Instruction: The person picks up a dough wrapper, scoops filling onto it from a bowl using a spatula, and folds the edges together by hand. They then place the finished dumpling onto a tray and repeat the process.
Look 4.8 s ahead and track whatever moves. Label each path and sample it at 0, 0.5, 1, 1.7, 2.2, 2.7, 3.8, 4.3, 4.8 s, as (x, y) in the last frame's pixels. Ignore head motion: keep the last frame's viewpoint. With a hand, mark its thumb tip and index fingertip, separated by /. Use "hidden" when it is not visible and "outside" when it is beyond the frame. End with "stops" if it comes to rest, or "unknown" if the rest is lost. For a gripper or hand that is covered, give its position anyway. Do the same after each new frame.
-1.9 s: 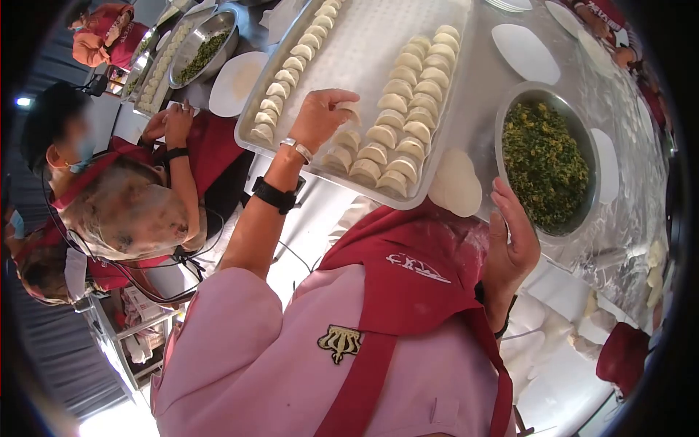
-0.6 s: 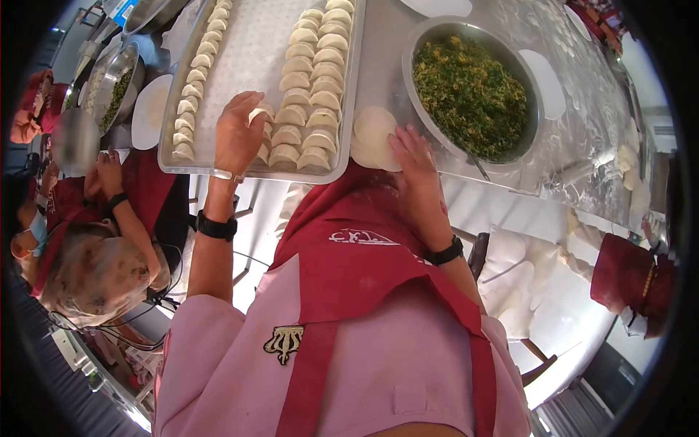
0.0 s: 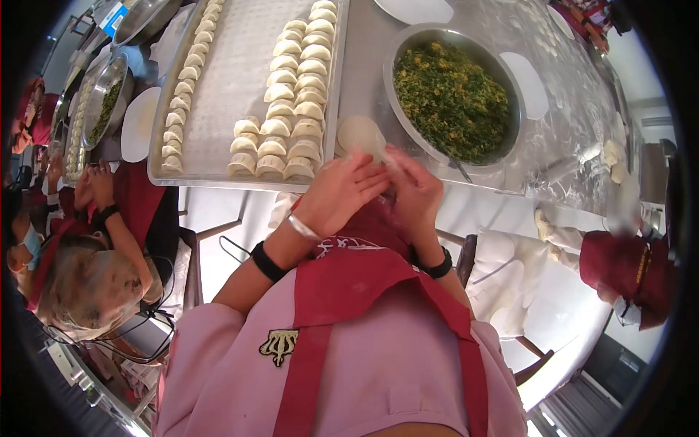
round dough wrapper / dumpling: (377, 153) (381, 165) (390, 156) (389, 138) (386, 122) (388, 102) (415, 97) (408, 103) (412, 109)
flat metal filling spatula: (462, 170) (462, 170) (465, 152) (464, 119) (458, 111) (461, 105) (458, 111) (451, 119) (469, 134)
left hand: (352, 148)/(377, 156) (361, 142)/(389, 145) (370, 134)/(398, 136) (370, 118)/(393, 118) (363, 101)/(389, 99) (367, 83)/(391, 81) (391, 67)/(426, 73) (384, 82)/(416, 81) (429, 127)/(421, 91)
right hand: (389, 164)/(391, 153) (485, 182)/(502, 153) (472, 149)/(473, 138) (480, 111)/(475, 114) (479, 107)/(473, 109) (486, 107)/(477, 106) (512, 124)/(505, 116) (495, 122)/(488, 120) (495, 144)/(493, 138)

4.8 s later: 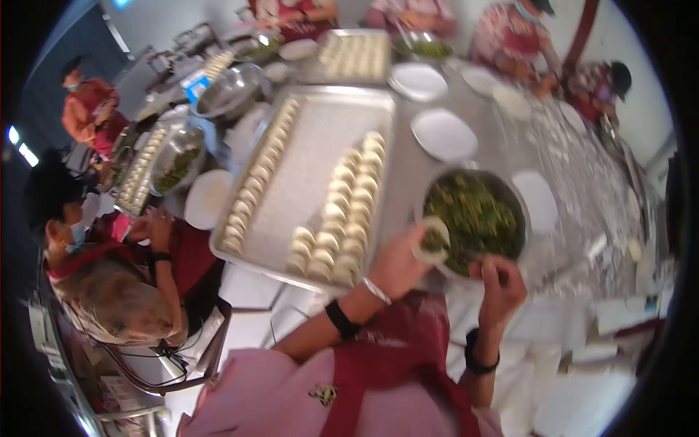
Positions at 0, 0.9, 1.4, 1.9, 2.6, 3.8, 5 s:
round dough wrapper / dumpling: (431, 240) (442, 245) (441, 244) (441, 242) (443, 246) (434, 247) (461, 250)
flat metal filling spatula: (472, 257) (504, 254) (499, 250) (498, 250) (467, 257) (476, 282) hidden
left hand: (442, 253)/(439, 227) (429, 223)/(448, 227) (429, 223)/(448, 227) (429, 222)/(448, 225) (429, 223)/(452, 228) (418, 225)/(440, 230) (459, 254)/(465, 236)
right hand: (490, 263)/(489, 259) (518, 272)/(519, 267) (516, 268)/(518, 264) (519, 265)/(519, 261) (502, 263)/(499, 258) (500, 272)/(502, 268) (472, 255)/(482, 240)

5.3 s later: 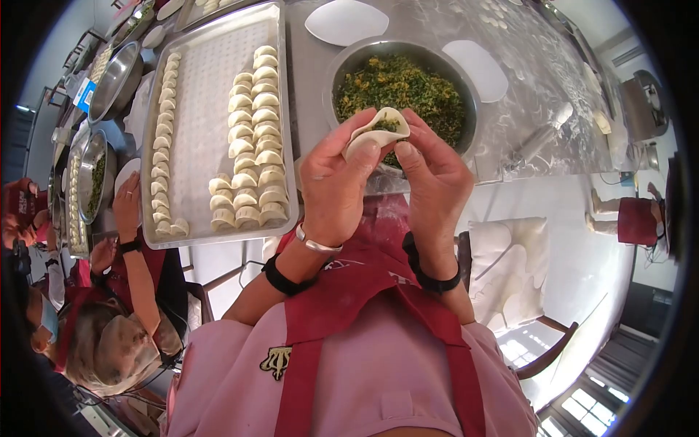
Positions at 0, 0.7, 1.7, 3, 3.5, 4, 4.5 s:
round dough wrapper / dumpling: (380, 131) (381, 142) (372, 156) (373, 159) (364, 162) (369, 170) (371, 172)
left hand: (370, 142)/(371, 110) (375, 154)/(377, 121) (366, 164)/(370, 131) (376, 172)/(380, 134) (370, 175)/(374, 139) (374, 185)/(376, 140) (370, 182)/(369, 137)
right hand: (398, 145)/(403, 125) (390, 149)/(399, 124) (378, 161)/(380, 140) (384, 161)/(391, 153) (377, 170)/(376, 149) (367, 183)/(365, 150) (369, 178)/(368, 163)

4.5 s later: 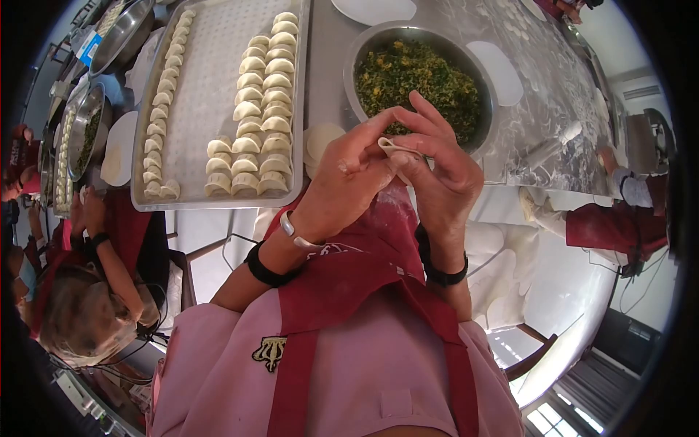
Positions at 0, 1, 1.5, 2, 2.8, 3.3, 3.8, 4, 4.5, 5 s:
round dough wrapper / dumpling: (398, 150) (404, 166) (391, 165) (393, 161) (391, 159) (386, 175) (383, 185) (392, 158) (386, 164) (383, 169)
left hand: (395, 160)/(398, 114) (406, 180)/(412, 143) (396, 179)/(398, 132) (376, 161)/(401, 131) (365, 152)/(399, 127) (354, 145)/(402, 145) (368, 154)/(406, 151) (390, 174)/(401, 134) (381, 173)/(391, 140) (379, 175)/(395, 155)
right hand: (395, 155)/(398, 139) (392, 169)/(397, 147) (395, 168)/(396, 132) (388, 159)/(397, 119) (401, 158)/(409, 133) (388, 176)/(389, 162) (383, 183)/(382, 172) (397, 158)/(400, 144) (387, 157)/(391, 150) (380, 167)/(383, 149)

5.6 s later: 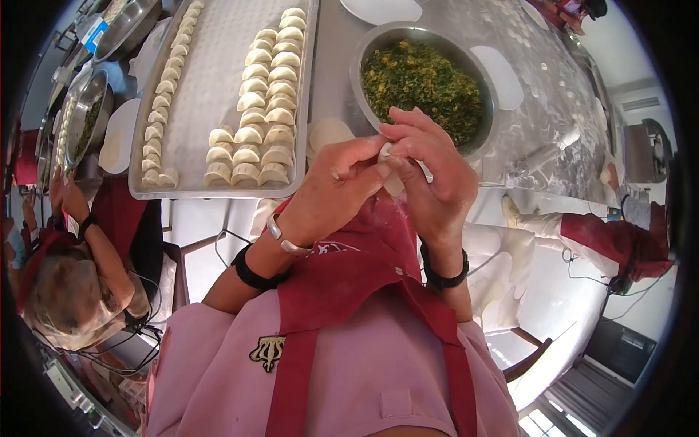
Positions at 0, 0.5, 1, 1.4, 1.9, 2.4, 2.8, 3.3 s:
round dough wrapper / dumpling: (393, 164) (402, 185) (385, 167) (359, 154) (382, 128) (425, 115) (463, 102) (456, 117)
left hand: (389, 168)/(402, 155) (401, 178)/(416, 171) (379, 165)/(395, 141) (357, 156)/(367, 129) (384, 125)/(385, 103) (435, 111)/(420, 90) (475, 103)/(451, 89) (468, 119)/(445, 97)
right hand: (389, 155)/(394, 144) (401, 169)/(414, 158) (491, 157)/(498, 141) (521, 136)/(525, 138) (557, 172)/(561, 173) (559, 160)/(571, 169) (570, 152)/(581, 165) (568, 153)/(568, 151)

